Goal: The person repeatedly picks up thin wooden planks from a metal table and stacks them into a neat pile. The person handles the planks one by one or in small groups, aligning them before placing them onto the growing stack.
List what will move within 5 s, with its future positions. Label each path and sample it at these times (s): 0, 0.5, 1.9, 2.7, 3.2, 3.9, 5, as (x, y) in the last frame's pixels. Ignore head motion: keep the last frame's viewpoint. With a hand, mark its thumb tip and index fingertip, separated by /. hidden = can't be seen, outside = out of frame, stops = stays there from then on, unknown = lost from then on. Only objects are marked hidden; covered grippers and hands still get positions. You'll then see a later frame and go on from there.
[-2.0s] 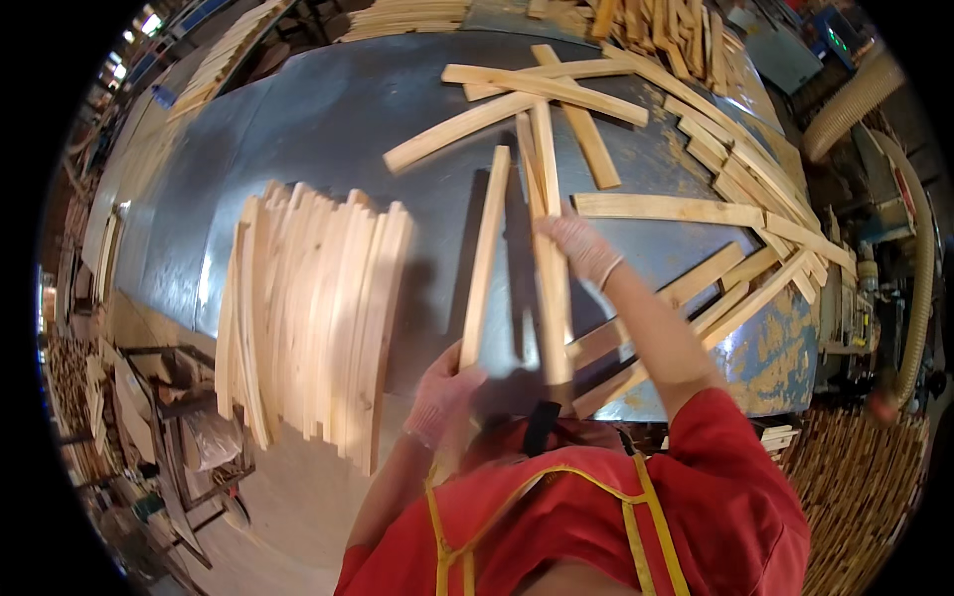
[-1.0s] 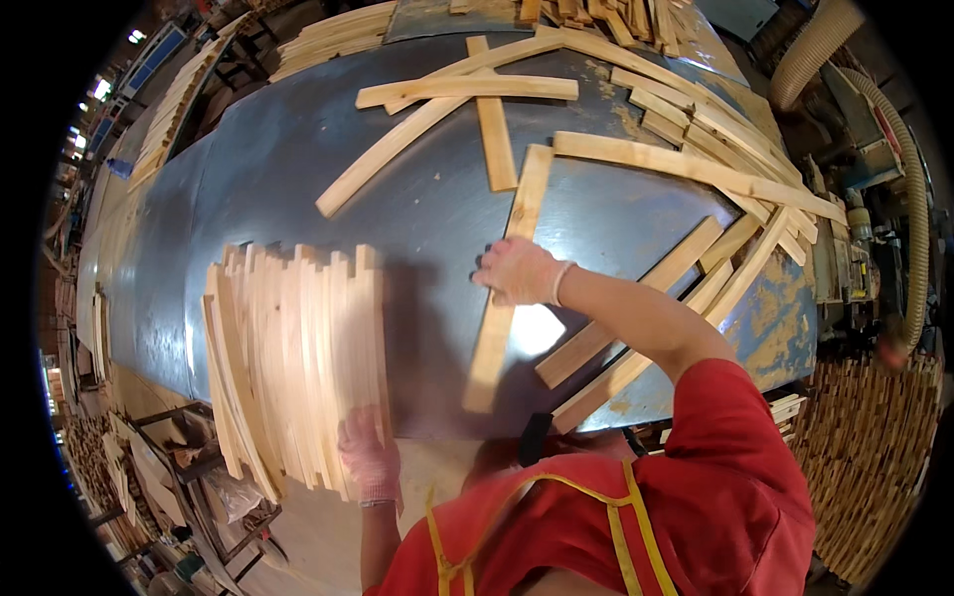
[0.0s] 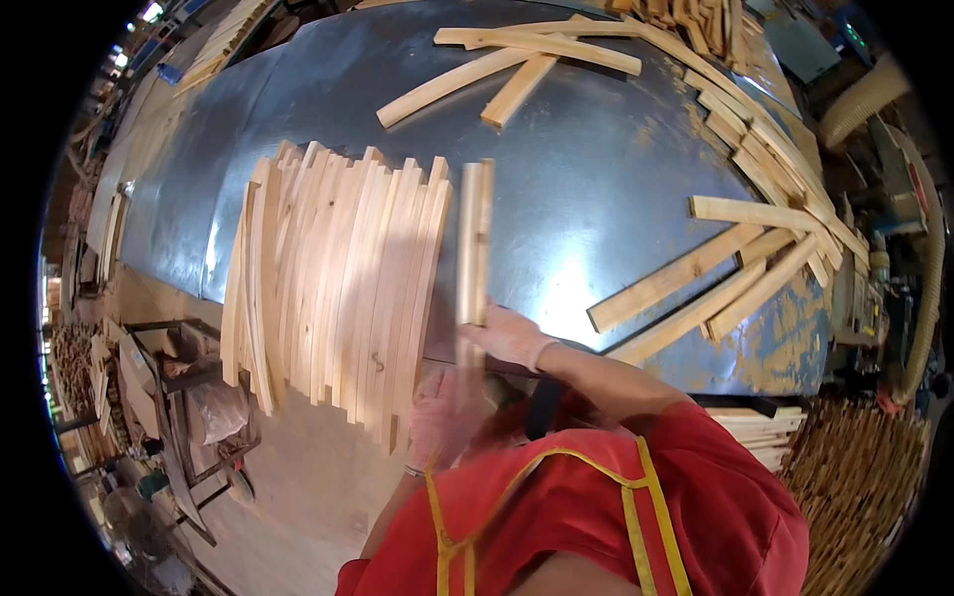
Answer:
thin wooden plank: (689, 319) (689, 319) (695, 317) (630, 280) (482, 270) hidden hidden
thin wooden plank: (762, 288) (762, 288) (762, 288) (714, 280) (494, 268) hidden hidden
thin wooden plank: (756, 213) (756, 213) (756, 213) (756, 213) (756, 213) (655, 249) hidden
thin wooden plank: hidden hidden (729, 158) (729, 158) (729, 158) (659, 144) hidden
left hand: (469, 408)/(451, 368) (500, 395)/(497, 352) (452, 384)/(440, 354) (549, 382)/(544, 352) (491, 395)/(471, 354) (596, 318)/(595, 270) (371, 418)/(379, 427)
right hand: (465, 332)/(482, 312) (658, 292)/(645, 277) (588, 350)/(561, 311) (717, 273)/(718, 271) (487, 332)/(485, 314) (633, 196)/(634, 161) (525, 290)/(541, 263)

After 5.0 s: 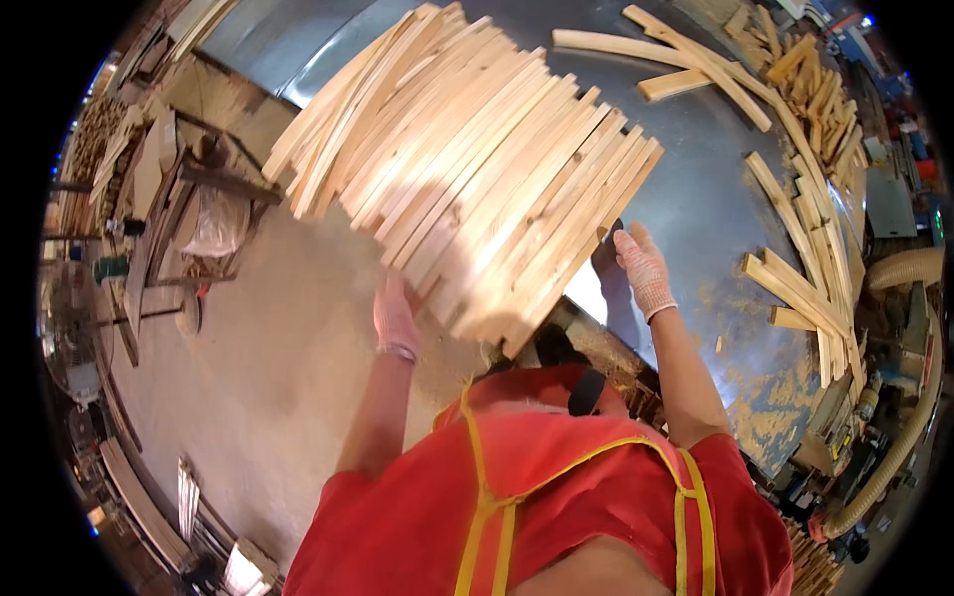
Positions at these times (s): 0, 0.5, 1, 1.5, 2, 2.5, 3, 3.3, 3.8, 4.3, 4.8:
stack of pale wooden planks: (455, 171) (455, 171) (455, 171) (455, 171) (455, 171) (449, 166) (403, 110) (351, 76) (340, 78) (340, 78) (336, 69)
wide bundle of wooden planks: (529, 223) (589, 239) (694, 132) (583, 217) (549, 216) (528, 217) (471, 139) (392, 91) (370, 87) (370, 87) hidden
thin wooden plank: hidden hidden hidden (729, 186) (729, 186) (729, 186) (729, 186) (729, 186) (748, 182) (460, 133) (408, 101)
left hand: (399, 272)/(401, 285) (544, 211)/(504, 193) (657, 128)/(607, 73) (521, 183)/(532, 155) (447, 245)/(449, 208) (340, 158)/(310, 137) (305, 116)/(297, 108) (318, 89)/(307, 80) (271, 185)/(259, 190) (291, 167)/(295, 174) (334, 105)/(340, 93)
right hand: (617, 232)/(631, 224) (647, 204)/(655, 203) (760, 160)/(762, 147) (634, 262)/(653, 237) (606, 265)/(629, 251) (569, 233)/(578, 236) (470, 140)/(487, 166) (393, 95)/(407, 103) (690, 190)/(709, 209) (398, 212)/(400, 203) (406, 111)/(423, 107)

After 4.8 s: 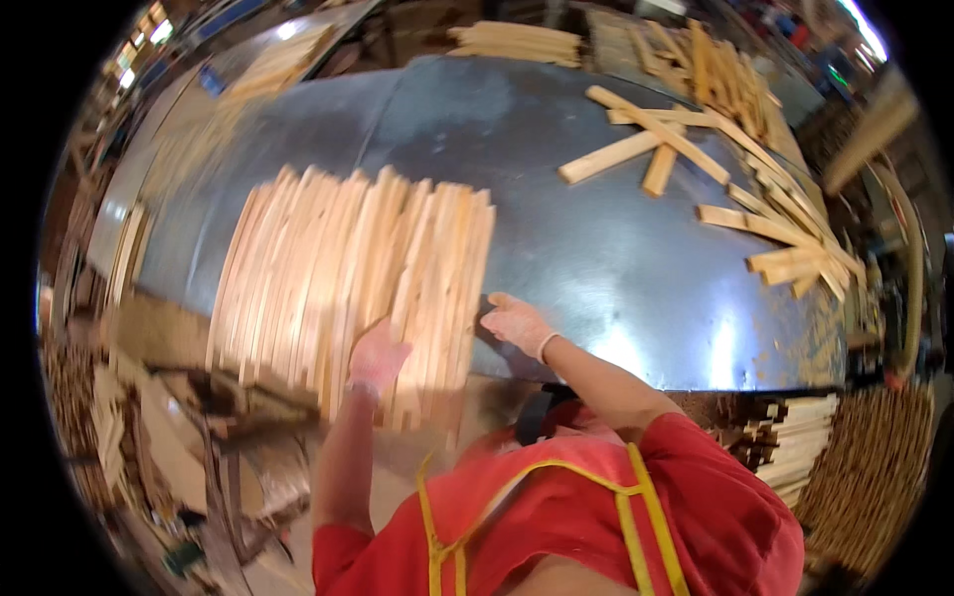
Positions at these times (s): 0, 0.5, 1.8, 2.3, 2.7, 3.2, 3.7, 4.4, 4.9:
stack of pale wooden planks: (355, 291) (379, 288) stops
curved wooden plank: (616, 153) (616, 153) (553, 167) (563, 205) (487, 274) hidden hidden hidden hidden
curved wooden plank: (660, 130) (660, 130) (658, 114) (674, 149) (513, 264) hidden hidden hidden hidden
thin wooden plank: (663, 161) (663, 161) (665, 160) (649, 201) (496, 280) hidden hidden hidden hidden
thin wooden plank: (663, 116) (663, 116) (679, 150) (665, 188) (495, 276) hidden hidden hidden hidden
thin wooden plank: hidden hidden (682, 283) (682, 283) (682, 283) (622, 291) (554, 274) hidden hidden
thin wooden plank: hidden hidden hidden hidden hidden (724, 251) (724, 251) (556, 255) (533, 296)
thin wooden plank: hidden hidden hidden (753, 220) (753, 220) (753, 220) (658, 219) hidden hidden
left hand: (405, 344)/(395, 325) (357, 387)/(320, 355) (537, 252)/(517, 238) (554, 289)/(548, 278) (519, 366)/(489, 329) (614, 351)/(600, 304) (557, 338)/(548, 305) (554, 336)/(537, 317) (601, 335)/(596, 287)
right hand: (485, 320)/(487, 304) (631, 184)/(635, 177) (666, 144)/(673, 126) (650, 194)/(661, 179) (503, 350)/(503, 324) (634, 300)/(625, 285) (714, 239)/(708, 215) (595, 350)/(583, 332) (689, 280)/(682, 265)

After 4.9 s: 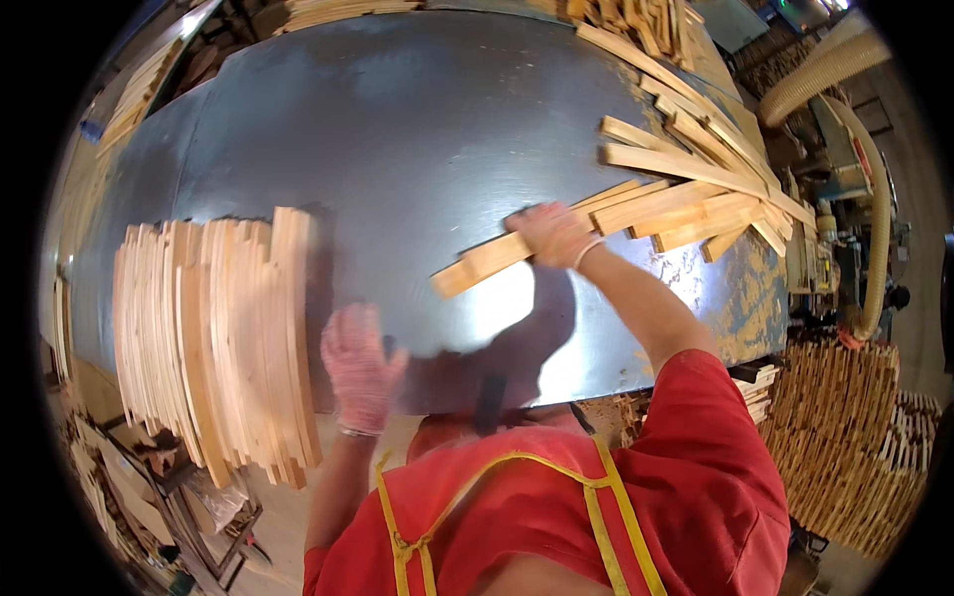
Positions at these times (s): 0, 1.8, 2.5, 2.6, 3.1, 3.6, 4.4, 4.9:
pair of wooden planks: (537, 238) (321, 363) (326, 360) (323, 358) (323, 358) (306, 327) hidden hidden
thin wooden plank: hidden hidden hidden hidden hidden (579, 148) (526, 172) (517, 225)
left hand: (396, 352)/(367, 304) (279, 483)/(296, 490) (287, 413)/(272, 378) (278, 415)/(261, 380) (250, 393)/(226, 372) (197, 356)/(191, 356) (448, 362)/(436, 318) (506, 389)/(493, 356)
right hand: (528, 252)/(518, 232) (338, 348)/(349, 328) (336, 285)/(349, 264) (336, 276)/(348, 251) (224, 209)/(235, 190) (314, 340)/(325, 320) (556, 229)/(562, 209) (496, 313)/(519, 276)

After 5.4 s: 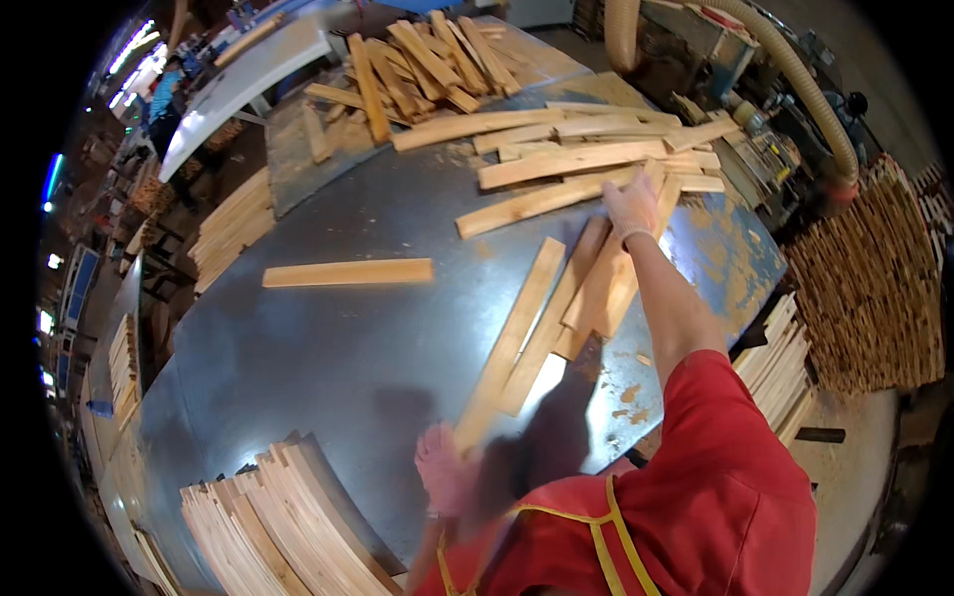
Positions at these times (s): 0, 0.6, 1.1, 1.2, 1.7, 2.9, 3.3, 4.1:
thin wooden plank: (510, 343) (479, 362) (350, 543) (329, 558) hidden hidden hidden hidden
small bunch of wooden planks: (619, 261) (576, 302) (396, 482) (370, 496) hidden hidden hidden hidden
thin wooden plank: (555, 316) (555, 316) (555, 316) (555, 316) (555, 316) (407, 441) (370, 501) hidden
thin wooden plank: hidden hidden (548, 273) (548, 273) (491, 286) (371, 486) (342, 546) hidden
thin wooden plank: hidden hidden (565, 310) (565, 310) (565, 310) (444, 481) (374, 509) hidden
left hand: (475, 452)/(448, 423) (478, 466)/(463, 439) (434, 547)/(398, 532) (411, 554)/(367, 546) (440, 508)/(401, 487) (451, 515)/(415, 493) (425, 547)/(387, 537) (476, 456)/(448, 432)
right hand: (604, 182)/(636, 175) (572, 279)/(594, 255) (396, 506)/(386, 468) (379, 534)/(360, 500) (528, 271)/(503, 254) (424, 462)/(426, 436) (376, 500)/(365, 471) (580, 235)/(588, 232)

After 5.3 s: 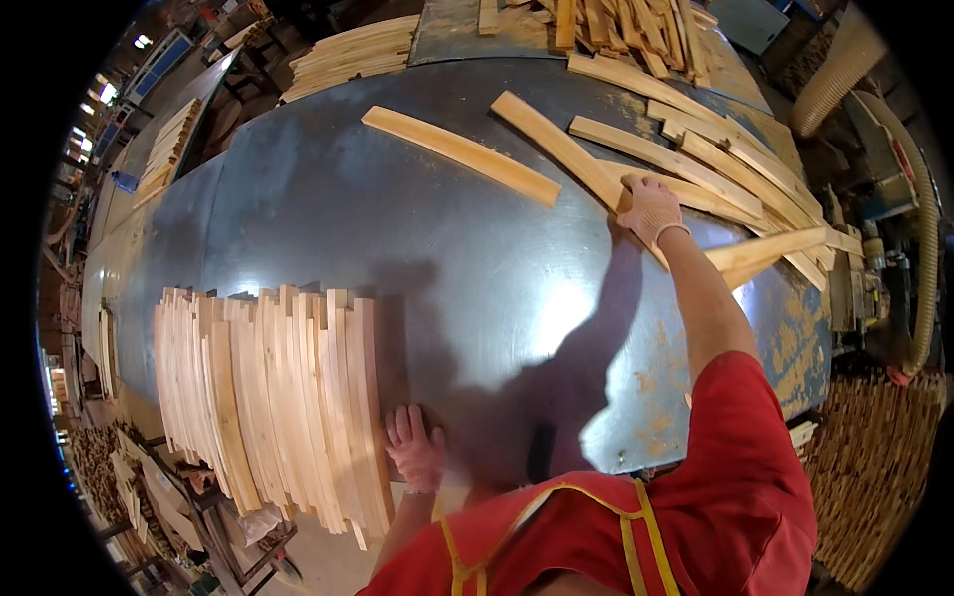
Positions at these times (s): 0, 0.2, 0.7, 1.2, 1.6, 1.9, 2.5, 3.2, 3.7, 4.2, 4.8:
curved wooden plank: (462, 150) (462, 150) (449, 259) (402, 404) (368, 431) hidden hidden hidden hidden hidden hidden
thin wooden plank: (584, 167) (538, 158) (468, 263) (416, 397) (380, 432) hidden hidden hidden hidden hidden hidden
pair of wooden planks: (763, 250) (763, 250) (763, 250) (763, 250) (763, 250) (691, 286) (580, 357) (380, 427) (383, 403) hidden hidden
thin wooden plank: hidden hidden hidden hidden hidden hidden (662, 211) (492, 357) (355, 388) (279, 452) (348, 415)
thin wooden plank: hidden hidden hidden hidden hidden hidden hidden (501, 341) (462, 391) (423, 395) (423, 395)
curved wooden plank: hidden hidden hidden hidden hidden hidden hidden (662, 262) (662, 262) (662, 262) (551, 282)
left hand: (436, 431)/(412, 408) (435, 435)/(411, 411) (441, 430)/(415, 407) (434, 500)/(406, 476) (464, 470)/(436, 438) (543, 419)/(539, 369) (526, 458)/(519, 417) (425, 464)/(386, 443) (358, 445)/(354, 439) (271, 431)/(277, 428) (389, 537)/(382, 543)
right hand: (622, 215)/(631, 186) (552, 196)/(564, 173) (487, 306)/(468, 290) (407, 424)/(418, 394) (531, 353)/(511, 305) (653, 301)/(647, 287) (692, 251)/(693, 239) (468, 381)/(475, 353) (439, 403)/(450, 391) (588, 224)/(598, 185) (565, 263)/(565, 232)

